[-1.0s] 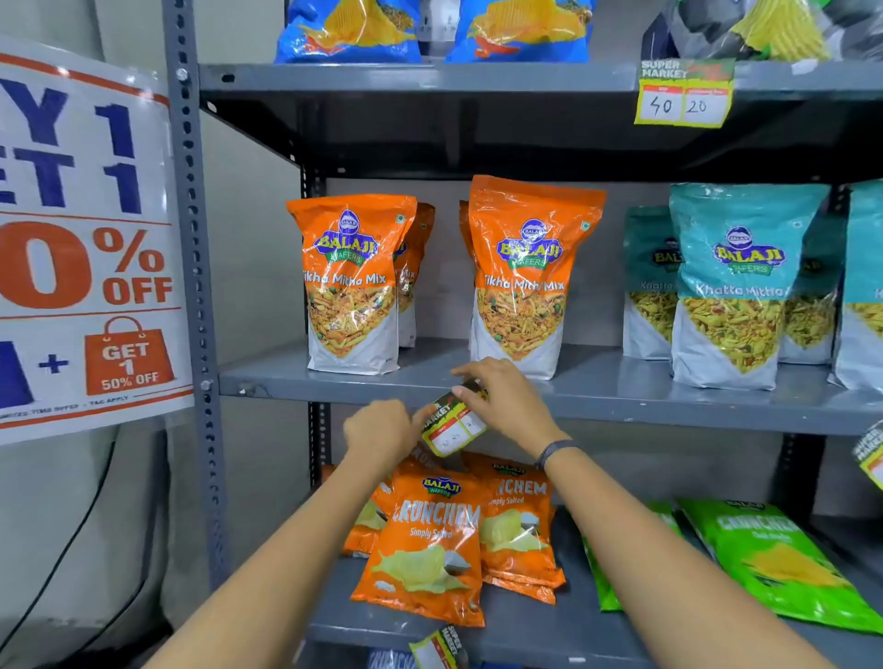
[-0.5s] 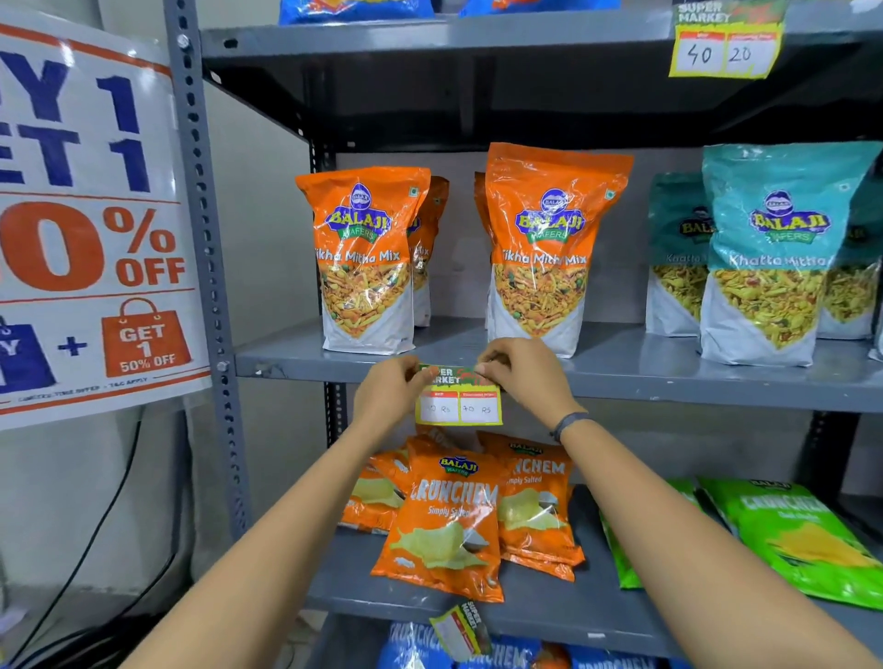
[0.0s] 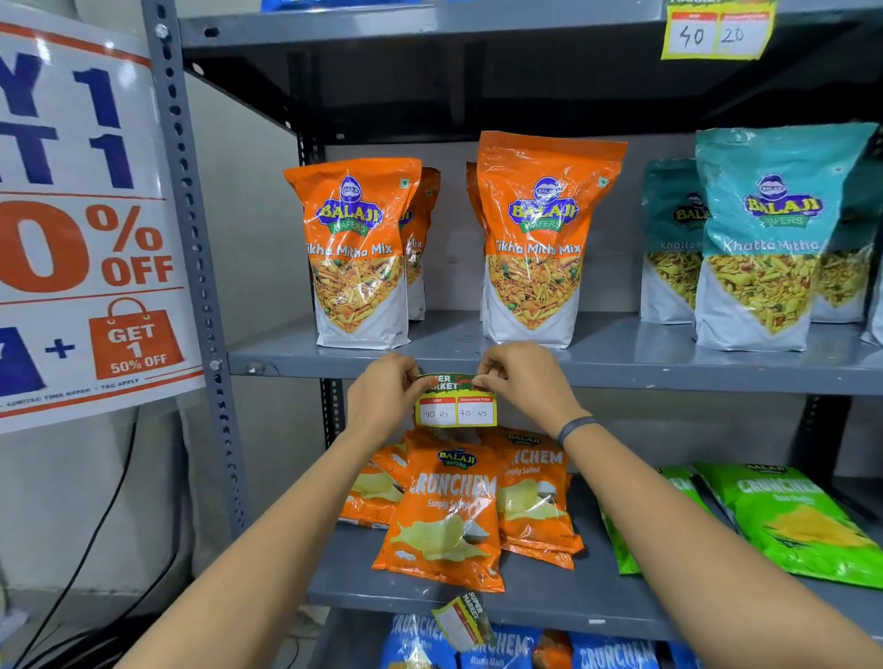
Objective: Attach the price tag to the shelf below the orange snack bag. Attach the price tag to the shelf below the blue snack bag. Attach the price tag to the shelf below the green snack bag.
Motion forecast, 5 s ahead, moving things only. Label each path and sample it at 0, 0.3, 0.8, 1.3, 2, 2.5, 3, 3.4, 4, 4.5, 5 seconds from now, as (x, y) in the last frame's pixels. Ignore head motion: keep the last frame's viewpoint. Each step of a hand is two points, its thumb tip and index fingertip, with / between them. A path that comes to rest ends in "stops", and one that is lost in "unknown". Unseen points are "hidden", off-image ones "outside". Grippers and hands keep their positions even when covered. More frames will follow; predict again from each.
yellow supermarket price tag: (455, 401) (457, 389) (469, 389) (443, 395) stops
yellow supermarket price tag: outside outside outside outside (848, 404) (834, 424) (822, 397) (824, 388) (828, 392) hidden hidden
left hand: (434, 374)/(418, 385) (438, 360)/(417, 373) (468, 364)/(442, 340) (836, 409)/(804, 417) outside outside/(869, 402) outside/(880, 380) outside/(861, 390) (787, 643)/(761, 631) (778, 615)/(760, 620) (765, 644)/(743, 647)
right hand: (473, 379)/(482, 378) (476, 364)/(486, 364) (509, 358)/(515, 349) outside outside outside outside outside outside (813, 657)/(816, 664) (823, 662)/outside

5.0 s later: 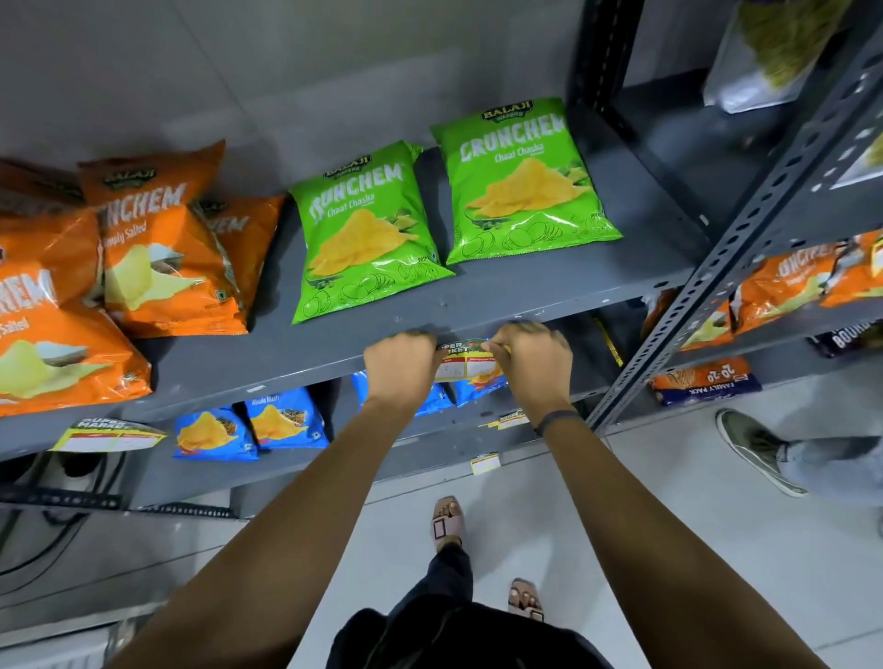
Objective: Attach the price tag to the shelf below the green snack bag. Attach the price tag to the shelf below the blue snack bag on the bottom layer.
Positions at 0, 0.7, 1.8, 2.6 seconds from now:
yellow supermarket price tag: (466, 361) (467, 352) (395, 376) (395, 376)
yellow supermarket price tag: (108, 436) (108, 436) (136, 427) (128, 445)
left hand: (439, 345)/(420, 353) (463, 334)/(421, 343) (96, 412)/(93, 412) (103, 445)/(87, 452)
right hand: (492, 343)/(502, 348) (491, 332)/(505, 326) (155, 425)/(161, 436) (165, 448)/(164, 448)

